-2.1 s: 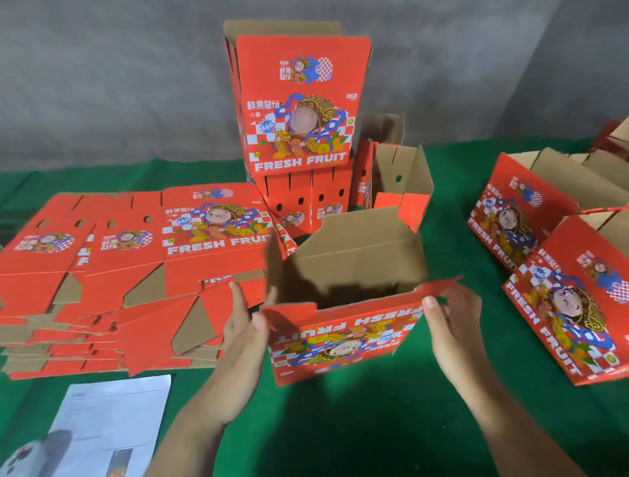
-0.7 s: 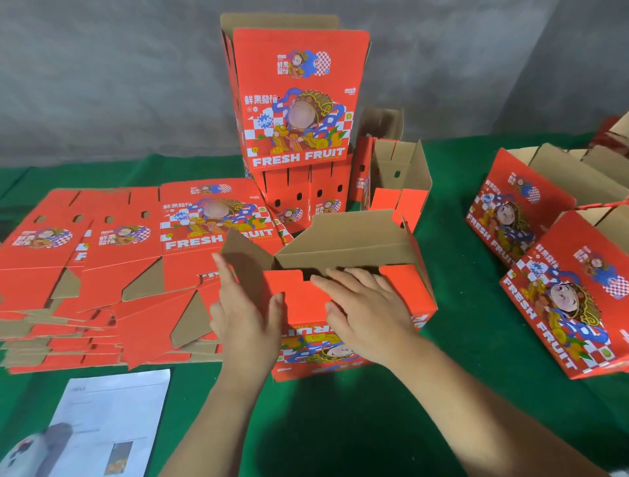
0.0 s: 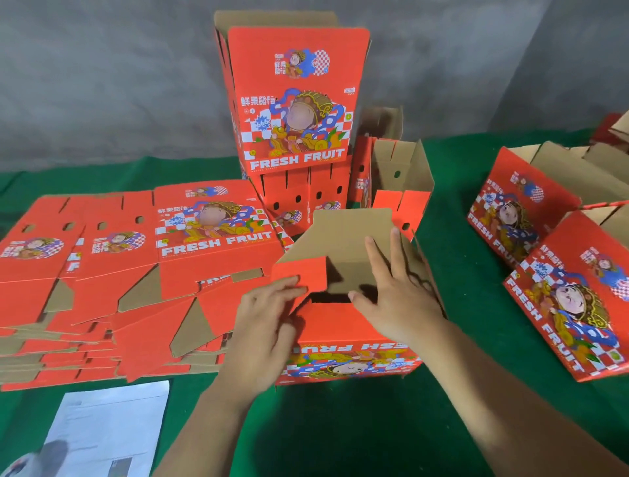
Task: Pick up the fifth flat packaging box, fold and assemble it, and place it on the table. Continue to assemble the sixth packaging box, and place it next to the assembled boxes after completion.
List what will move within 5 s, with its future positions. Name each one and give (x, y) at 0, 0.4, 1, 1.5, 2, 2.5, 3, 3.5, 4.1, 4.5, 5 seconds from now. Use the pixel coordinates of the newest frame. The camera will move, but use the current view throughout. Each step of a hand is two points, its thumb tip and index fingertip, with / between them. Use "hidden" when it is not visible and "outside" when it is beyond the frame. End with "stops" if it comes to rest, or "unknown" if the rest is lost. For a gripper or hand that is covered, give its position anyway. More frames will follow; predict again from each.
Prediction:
red fruit packaging box: (346, 310) (346, 310) (352, 317) (369, 319) (409, 302) (431, 266) (438, 168) (445, 88) (410, 118) (430, 143) (430, 143)
left hand: (293, 318)/(307, 292) (315, 271)/(302, 237) (323, 274)/(292, 267) (294, 262)/(332, 287) (335, 305)/(317, 266) (392, 289)/(365, 253) (423, 230)/(370, 172) (421, 175)/(387, 120) (398, 201)/(405, 177) (369, 223)/(374, 208) (279, 288)/(267, 251)
right hand: (351, 290)/(369, 236) (406, 289)/(413, 251) (384, 255)/(402, 237) (420, 245)/(425, 260) (491, 246)/(487, 241) (547, 251)/(541, 234) (496, 212)/(531, 199) (436, 130)/(480, 115) (409, 167)/(430, 144) (369, 210)/(384, 185) (306, 261)/(306, 244)

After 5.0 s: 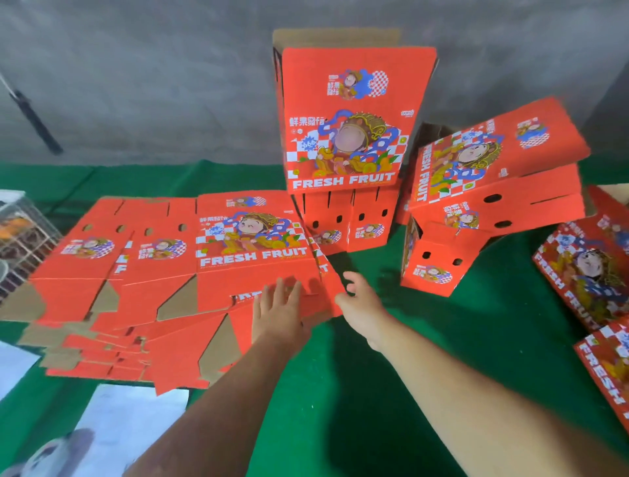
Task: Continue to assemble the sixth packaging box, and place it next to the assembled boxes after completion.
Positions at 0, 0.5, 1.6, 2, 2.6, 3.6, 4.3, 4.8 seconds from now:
red fruit packaging box: (224, 246) (235, 272) (315, 294) (350, 304) (405, 319) (377, 304) (416, 323) (397, 312)
left hand: (306, 319)/(297, 277) (284, 358)/(299, 327) unknown
right hand: (337, 296)/(340, 274) (323, 324)/(331, 311) unknown

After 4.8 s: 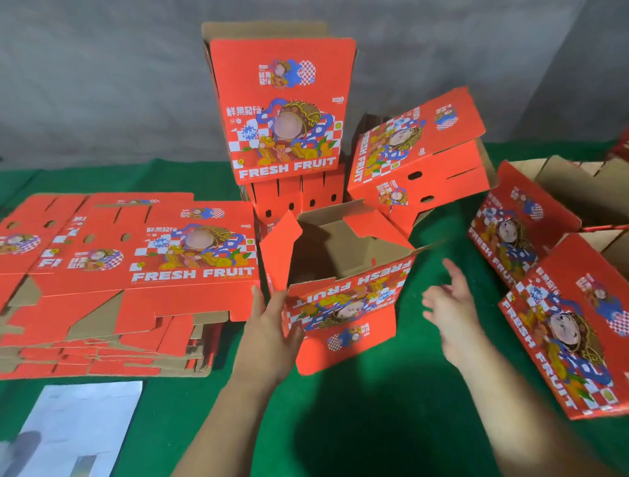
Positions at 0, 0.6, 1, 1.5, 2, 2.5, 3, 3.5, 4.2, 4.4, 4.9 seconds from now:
left hand: (299, 323)/(297, 294) (298, 300)/(276, 273) (283, 300)/(260, 272) (287, 299)/(263, 268) (264, 269)/(251, 253) (273, 279)/(237, 255) (268, 287)/(234, 263) (272, 283)/(251, 263) (275, 279)/(247, 255) (263, 285)/(234, 245) (293, 292)/(298, 280)
right hand: (429, 293)/(440, 260) (399, 285)/(388, 260) (395, 300)/(387, 259) (403, 320)/(393, 266) (398, 279)/(392, 272) (382, 276)/(379, 232) (365, 257)/(374, 222) (385, 244)/(378, 229) (362, 276)/(373, 222) (366, 270)/(387, 222) (359, 283)/(352, 256)

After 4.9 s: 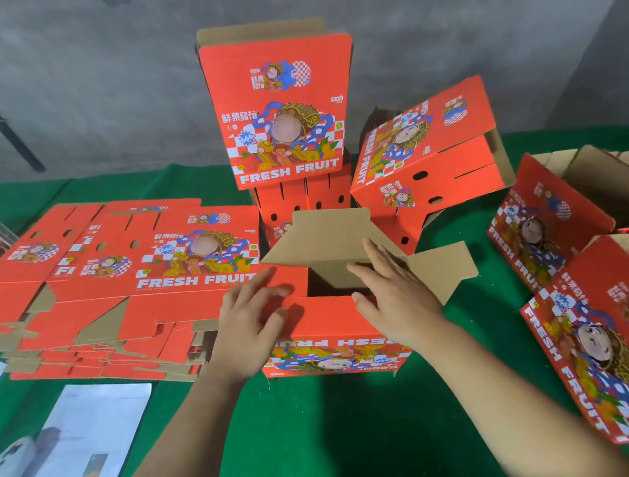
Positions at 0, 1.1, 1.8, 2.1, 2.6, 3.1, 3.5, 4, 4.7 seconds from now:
red fruit packaging box: (336, 305) (334, 314) (344, 315) (353, 319) (344, 274) (342, 284) (356, 258) (376, 239) (365, 254)
left hand: (283, 303)/(291, 290) (286, 252)/(276, 281) (264, 257)/(269, 271) (289, 287)/(304, 299) (290, 323)/(272, 277) (311, 323)/(286, 304) (343, 338)/(338, 319) (368, 299)/(367, 265) (271, 312)/(268, 290)
right hand: (355, 293)/(349, 264) (407, 271)/(407, 255) (401, 252)/(411, 248) (411, 259)/(413, 254) (391, 313)/(399, 290) (392, 307)/(396, 292) (335, 314)/(383, 268) (378, 271)/(386, 270) (289, 315)/(287, 300)

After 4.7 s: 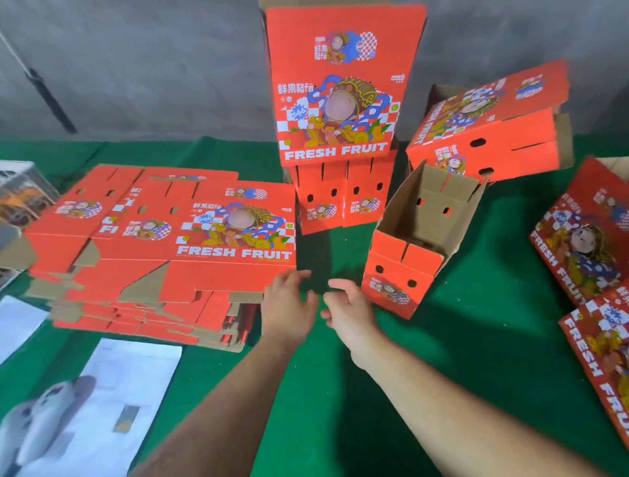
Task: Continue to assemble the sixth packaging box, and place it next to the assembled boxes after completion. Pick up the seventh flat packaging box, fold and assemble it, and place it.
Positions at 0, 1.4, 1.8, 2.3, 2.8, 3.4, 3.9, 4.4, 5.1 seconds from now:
red fruit packaging box: (204, 233) (248, 272) (279, 294) (316, 283) (336, 302) (331, 297) (299, 301) (278, 299) (298, 314)
left hand: (309, 291)/(307, 270) (161, 356)/(117, 320) (186, 349)/(184, 324) (178, 282)/(183, 273) (341, 425)/(291, 348) (319, 420)/(335, 358) (222, 352)/(236, 311) (169, 337)/(185, 335) (202, 324)/(216, 299)
right hand: (328, 297)/(326, 282) (343, 341)/(342, 331) (354, 369)/(349, 348) (389, 330)/(382, 341) (401, 339)/(417, 305) (273, 391)/(324, 360) (334, 356)/(372, 319) (342, 322)/(359, 269) (344, 320)/(350, 307)

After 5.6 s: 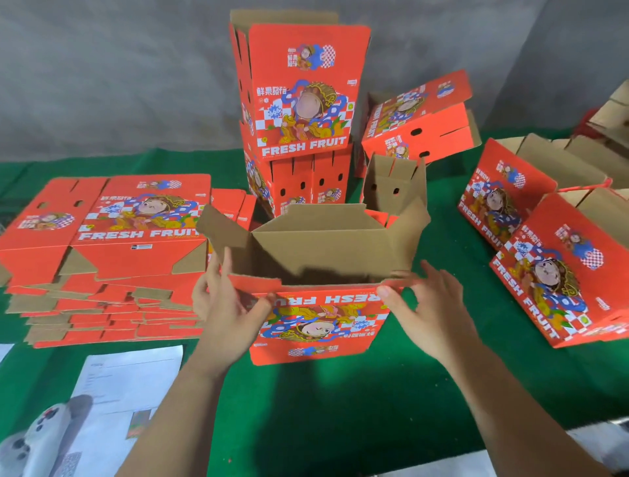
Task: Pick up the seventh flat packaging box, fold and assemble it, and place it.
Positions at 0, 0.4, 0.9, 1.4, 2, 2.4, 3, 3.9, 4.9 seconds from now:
red fruit packaging box: (316, 280) (324, 287) (316, 292) (315, 292) (315, 305) (318, 312) (327, 304) (340, 186) (416, 111)
left hand: (270, 295)/(234, 248) (266, 279)/(232, 248) (254, 304)/(259, 281) (286, 265)/(274, 223) (273, 246)/(246, 246) (284, 264)/(260, 253) (244, 268)/(246, 262) (283, 232)/(256, 187) (371, 180)/(346, 161)
right hand: (383, 288)/(385, 284) (384, 292)/(403, 273) (321, 294)/(333, 233) (360, 296)/(385, 250) (354, 250)/(367, 253) (337, 283)/(370, 256) (382, 261)/(374, 260) (417, 232)/(434, 191) (410, 175)/(426, 148)

